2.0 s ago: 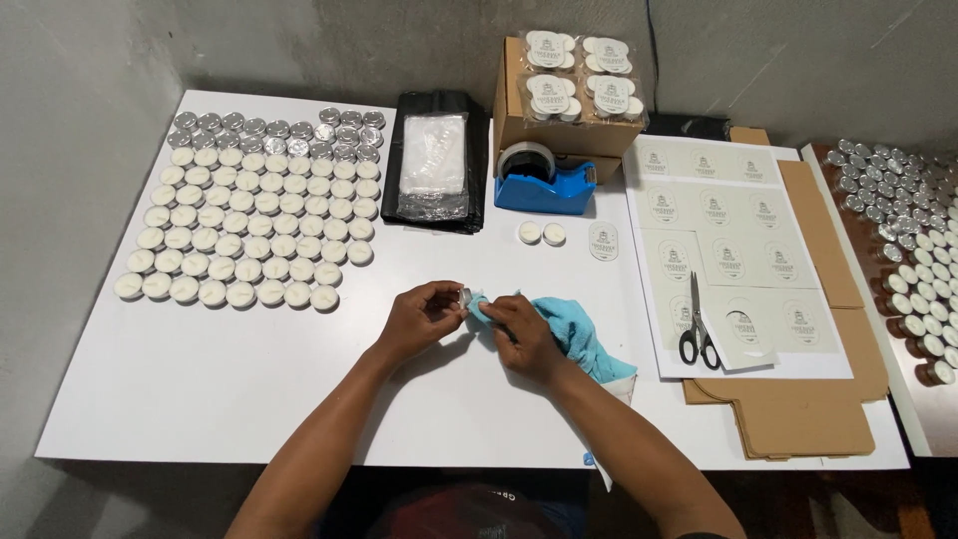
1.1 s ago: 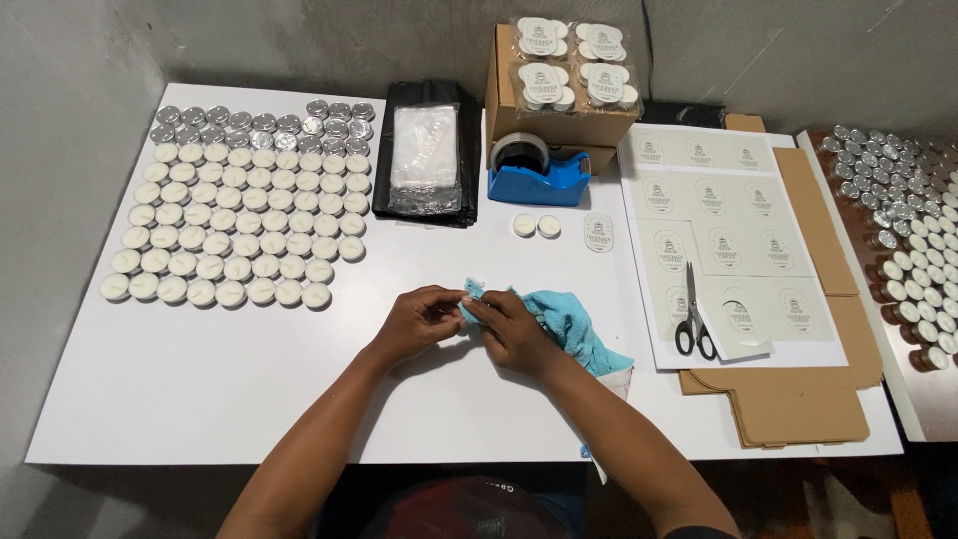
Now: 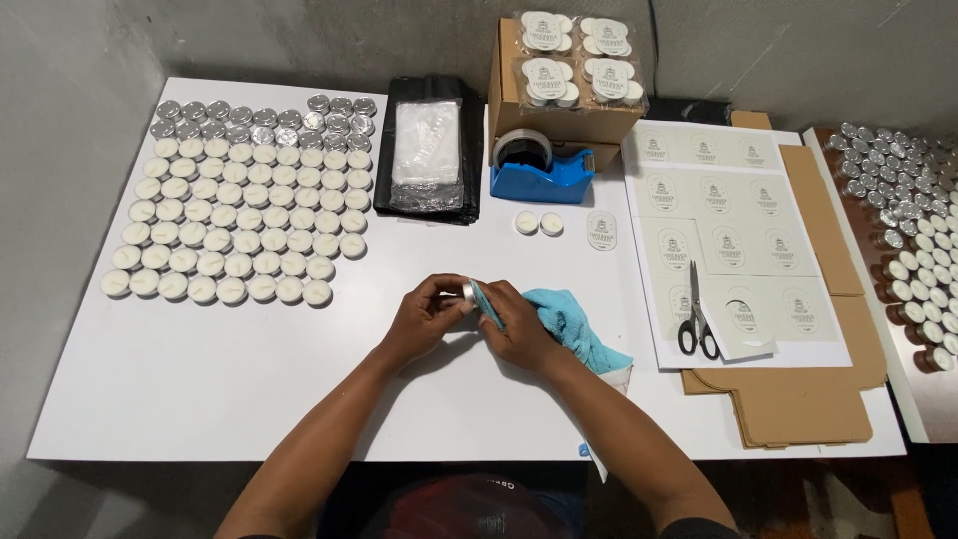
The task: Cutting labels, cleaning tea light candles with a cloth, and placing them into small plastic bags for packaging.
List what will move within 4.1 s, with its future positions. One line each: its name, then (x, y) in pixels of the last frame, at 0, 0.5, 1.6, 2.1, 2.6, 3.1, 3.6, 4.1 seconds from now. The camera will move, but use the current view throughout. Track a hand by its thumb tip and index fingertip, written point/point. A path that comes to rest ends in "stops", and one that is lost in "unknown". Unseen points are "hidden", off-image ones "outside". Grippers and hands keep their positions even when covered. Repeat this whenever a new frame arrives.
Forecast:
left hand: (469, 305)/(468, 279) (466, 298)/(458, 278) (470, 318)/(471, 292) (466, 303)/(465, 282) (475, 321)/(474, 297) (471, 323)/(470, 299) (470, 322)/(469, 292) (471, 312)/(465, 287)

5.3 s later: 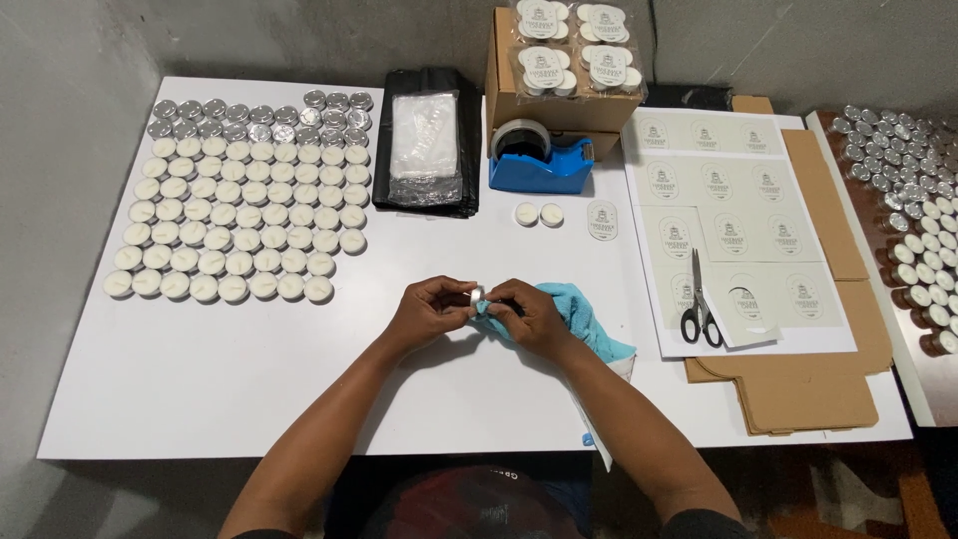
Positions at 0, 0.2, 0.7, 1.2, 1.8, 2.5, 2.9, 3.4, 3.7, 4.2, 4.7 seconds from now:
turquoise and white cloth: (578, 325) (590, 322) (634, 343) (652, 350) (656, 349) (657, 348) (657, 348) (652, 346) (639, 346) (633, 339) (632, 331)
white tea light candle: (476, 301) (471, 287) (481, 263) (530, 251) (551, 239) stops
left hand: (475, 317)/(474, 287) (470, 305)/(469, 276) (482, 273)/(472, 239) (524, 264)/(515, 237) (548, 254)/(536, 231) (555, 252)/(540, 230) (532, 263)/(517, 243) (478, 288)/(462, 272) (431, 324)/(413, 302) (354, 320)/(329, 308) (344, 294)/(305, 273)
right hand: (491, 301)/(485, 294) (505, 296)/(505, 289) (548, 340)/(538, 328) (590, 335)/(578, 333) (590, 335)/(580, 332) (591, 334)/(580, 331) (590, 334)/(578, 331) (588, 333)/(574, 329) (569, 333)/(557, 327) stops

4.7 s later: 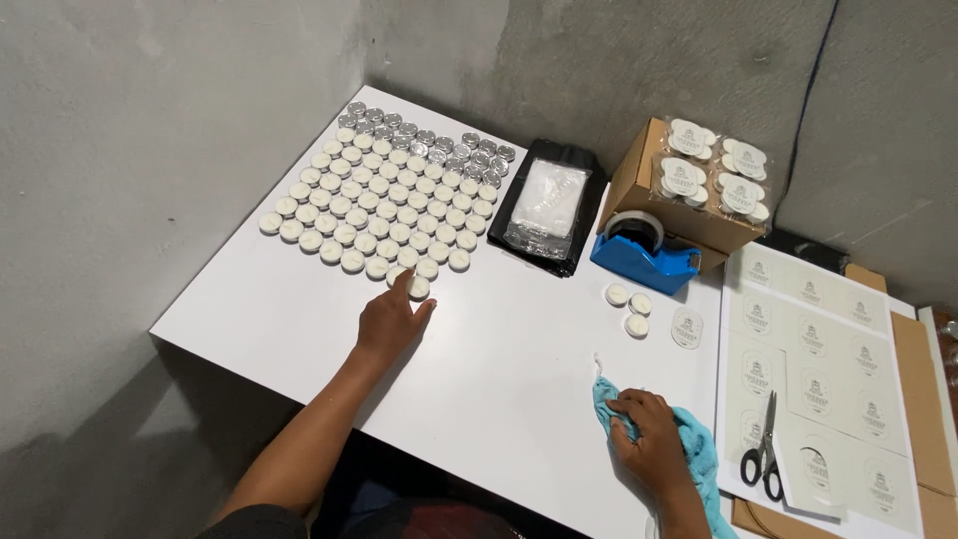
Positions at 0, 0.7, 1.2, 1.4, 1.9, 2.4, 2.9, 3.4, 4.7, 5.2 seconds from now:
turquoise and white cloth: (686, 445) (685, 446) (683, 446) (684, 447) (682, 445) (686, 453) (669, 435) (658, 421) (649, 414) (648, 414)
white tea light candle: (418, 287) (419, 291) (420, 300) (427, 303) (473, 302) (513, 304) (539, 312) (553, 322) (558, 347) (562, 352)
left hand: (431, 303)/(407, 272) (426, 302)/(413, 281) (427, 312)/(416, 291) (434, 316)/(423, 293) (477, 316)/(472, 292) (510, 316)/(506, 292) (534, 324)/(534, 299) (548, 335)/(548, 309) (556, 366)/(564, 343) (555, 365)/(566, 337)
right hand: (619, 424)/(609, 403) (616, 424)/(607, 404) (614, 425)/(606, 403) (613, 424)/(605, 404) (613, 424)/(604, 401) (610, 428)/(600, 404) (594, 402)/(584, 378) (586, 372)/(574, 356) (568, 364)/(568, 340) (573, 362)/(575, 334)

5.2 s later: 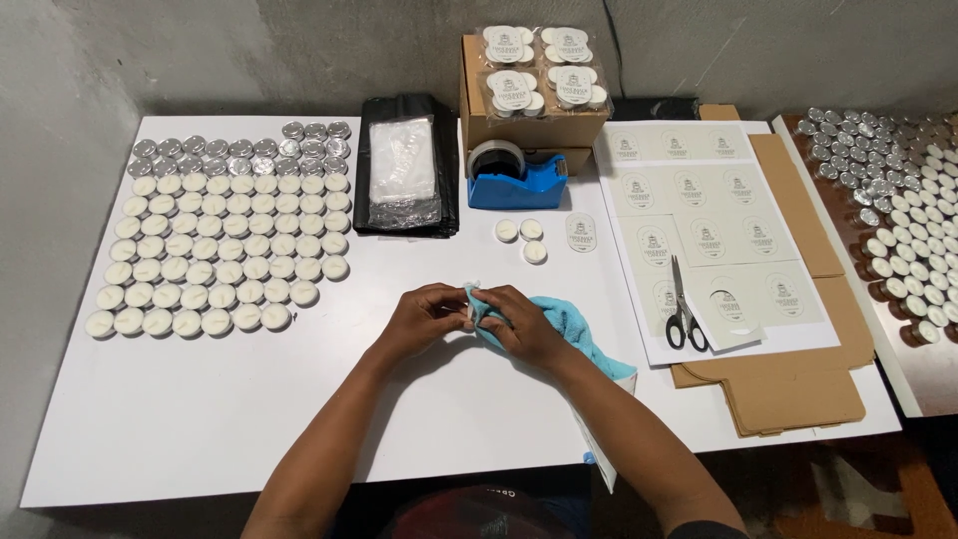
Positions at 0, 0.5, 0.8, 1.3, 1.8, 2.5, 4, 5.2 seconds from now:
turquoise and white cloth: (567, 334) (569, 336) (570, 338) (570, 338) (569, 340) (571, 339) (593, 350) (639, 368)
white tea light candle: (469, 314) (476, 312) (479, 310) (476, 304) (468, 305) (481, 305) (465, 291) (510, 252)
left hand: (471, 327)/(471, 294) (471, 316)/(479, 302) (474, 315)/(484, 303) (477, 311)/(475, 294) (475, 312)/(478, 306) (483, 319)/(484, 306) (470, 298)/(463, 279) (507, 266)/(495, 225)
right hand: (483, 318)/(475, 291) (486, 317)/(478, 289) (488, 320)/(480, 292) (487, 313)/(478, 306) (485, 318)/(483, 311) (491, 307)/(478, 294) (507, 340)/(509, 314) (568, 352)/(561, 344)

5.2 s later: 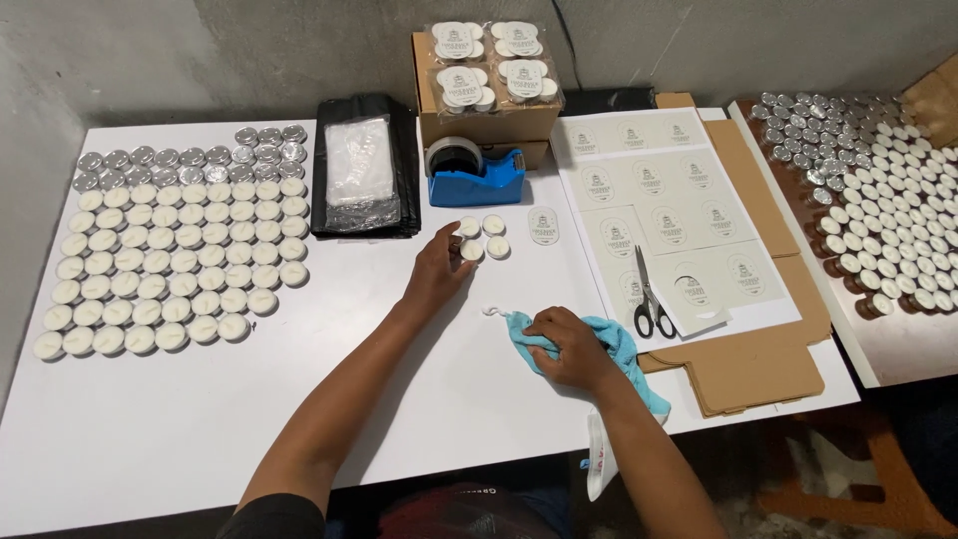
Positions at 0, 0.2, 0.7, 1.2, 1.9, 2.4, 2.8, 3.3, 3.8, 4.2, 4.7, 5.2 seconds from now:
turquoise and white cloth: (602, 358) (603, 358) (596, 357) (591, 357) (596, 316) stops
small clear plastic bag: hidden hidden hidden hidden hidden hidden hidden (353, 166) (355, 196) (355, 185) (354, 179) (356, 227)
left hand: (470, 264)/(456, 224) (473, 263)/(457, 223) (471, 265)/(457, 226) (425, 282)/(415, 260) (371, 295)/(362, 289) (366, 285)/(364, 275) (383, 257)/(365, 226) (397, 233)/(358, 194) (368, 269)/(363, 238) (359, 237)/(362, 225) (363, 226)/(365, 224) (352, 258)/(356, 252)
right hand: (532, 347)/(525, 339) (531, 347)/(524, 339) (519, 344)/(512, 333) (543, 357)/(513, 341) (566, 297)/(550, 289) (526, 360)/(536, 320) (523, 361)/(535, 328) (525, 359)/(535, 327) (524, 360)/(535, 328) (524, 358)/(535, 326) (524, 358)/(535, 328) (536, 345)/(544, 314)

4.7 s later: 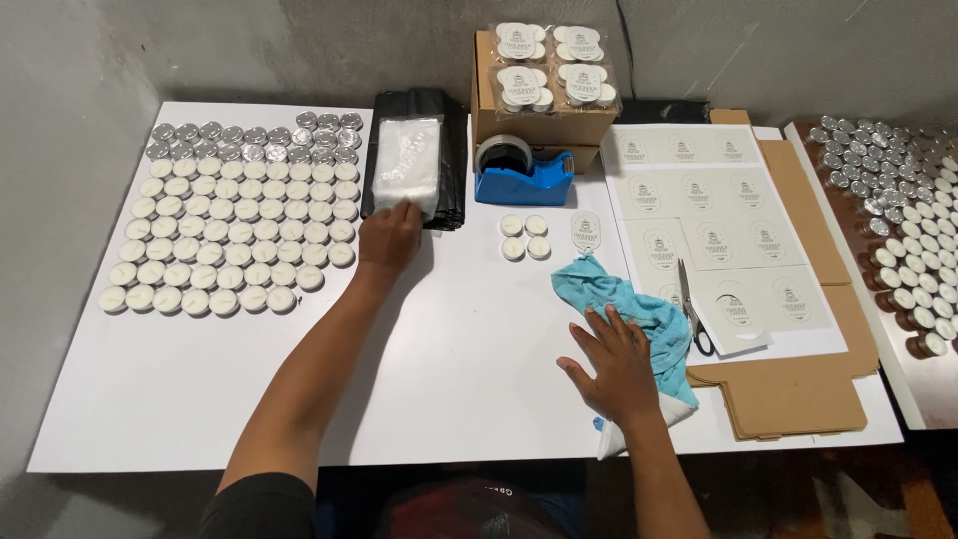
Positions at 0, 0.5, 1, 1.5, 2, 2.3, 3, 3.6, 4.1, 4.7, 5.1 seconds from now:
turquoise and white cloth: (639, 329) (639, 329) (639, 332) (515, 364) (529, 342) (552, 339) (602, 337) (607, 348) stops
small clear plastic bag: (407, 169) (406, 216) (429, 304) (465, 328) (450, 346) (454, 342) (457, 341) (476, 351) (468, 341) (450, 345) (452, 328)
left hand: (411, 215)/(413, 214) (399, 245)/(403, 240) (411, 341)/(420, 333) (432, 384)/(443, 374) (432, 385)/(439, 376) (428, 383)/(439, 376) (422, 364)/(435, 359) (458, 341)/(451, 304) (448, 348)/(452, 331) (425, 342)/(430, 324) (422, 322)/(417, 297)
right hand: (558, 360)/(571, 331) (571, 348)/(581, 318) (594, 318)/(585, 294) (475, 361)/(444, 342) (477, 335)/(459, 313) (506, 329)/(489, 308) (560, 339)/(539, 313) (485, 321)/(477, 320) (492, 315)/(487, 311) (473, 327)/(474, 324) (488, 312)/(487, 318)

